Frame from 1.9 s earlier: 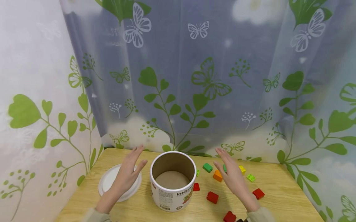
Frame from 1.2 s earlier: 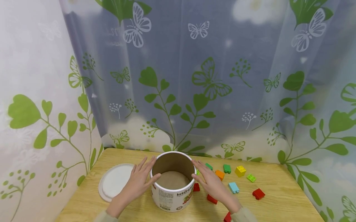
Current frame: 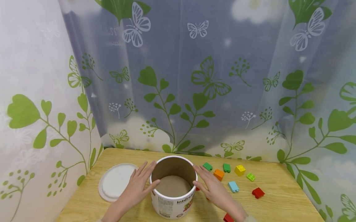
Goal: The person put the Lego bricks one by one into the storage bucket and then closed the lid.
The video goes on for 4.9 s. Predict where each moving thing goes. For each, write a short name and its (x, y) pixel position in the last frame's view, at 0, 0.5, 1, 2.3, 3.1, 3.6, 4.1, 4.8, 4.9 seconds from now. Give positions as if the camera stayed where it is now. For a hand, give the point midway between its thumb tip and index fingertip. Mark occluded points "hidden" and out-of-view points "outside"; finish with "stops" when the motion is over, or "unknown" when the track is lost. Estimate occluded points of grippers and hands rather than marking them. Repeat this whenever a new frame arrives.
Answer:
red Lego brick: (228, 218) (228, 218) (228, 218) (230, 218) (229, 189) (227, 180) (216, 169) (192, 159) (189, 159)
right hand: (193, 170) (192, 170) (204, 169) (225, 212) (223, 184) (221, 176) (210, 166) (188, 157) (185, 156)

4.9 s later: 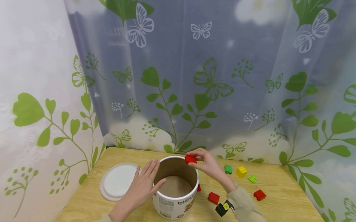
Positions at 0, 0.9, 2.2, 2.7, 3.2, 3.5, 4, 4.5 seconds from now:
red Lego brick: (191, 159) (180, 165) (173, 191) stops
red Lego brick: (214, 198) (214, 198) (214, 198) (214, 198) (214, 198) (214, 198) (214, 196) (218, 182)
right hand: (187, 157) (176, 163) (194, 158) (208, 165) (211, 183) (210, 190) (210, 192) (213, 180)

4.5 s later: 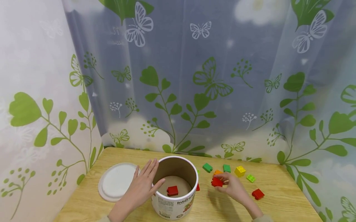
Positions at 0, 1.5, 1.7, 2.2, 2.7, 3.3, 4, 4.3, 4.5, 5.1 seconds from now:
red Lego brick: (217, 182) (198, 162) (191, 160) (179, 164) (177, 167) (173, 184) stops
right hand: (212, 179) (195, 159) (188, 158) (177, 162) (174, 164) (176, 160) (190, 158) (199, 160) (207, 161) (230, 168)

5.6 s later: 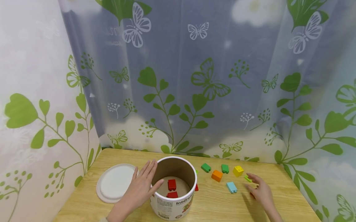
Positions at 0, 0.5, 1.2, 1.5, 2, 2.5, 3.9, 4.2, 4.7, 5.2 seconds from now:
red Lego brick: (253, 195) (256, 192) (252, 186) (247, 181) (240, 174) (232, 168) (192, 160) (182, 163) (171, 169) (167, 173)
right hand: (243, 176) (249, 183) (247, 181) (242, 175) (234, 170) (226, 165) (188, 158) (179, 161) (168, 166) (165, 169)

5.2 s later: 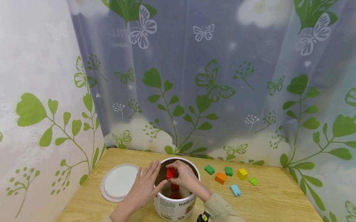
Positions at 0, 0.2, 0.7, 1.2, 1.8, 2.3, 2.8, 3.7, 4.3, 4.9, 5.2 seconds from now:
red Lego brick: (171, 173) (171, 174) (174, 182) stops
light blue Lego brick: (235, 190) (235, 190) (235, 190) (235, 190) (235, 190) (235, 190) (235, 190) (236, 189) (237, 185) (235, 176) (231, 172)
right hand: (168, 170) (168, 170) (171, 163) (182, 159) (198, 157) (212, 160) (227, 171) (231, 185) (233, 180) (231, 173) (227, 168)

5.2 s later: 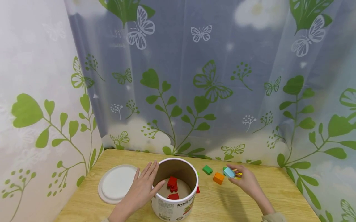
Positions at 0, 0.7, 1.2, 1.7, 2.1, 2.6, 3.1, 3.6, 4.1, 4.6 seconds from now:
light blue Lego brick: (229, 172) (212, 166) (194, 165) (180, 168) (175, 172) (173, 176) (164, 194) stops
right hand: (225, 169) (209, 162) (192, 162) (179, 165) (173, 168) (172, 172) (172, 167) (183, 161) (202, 157) (228, 159)

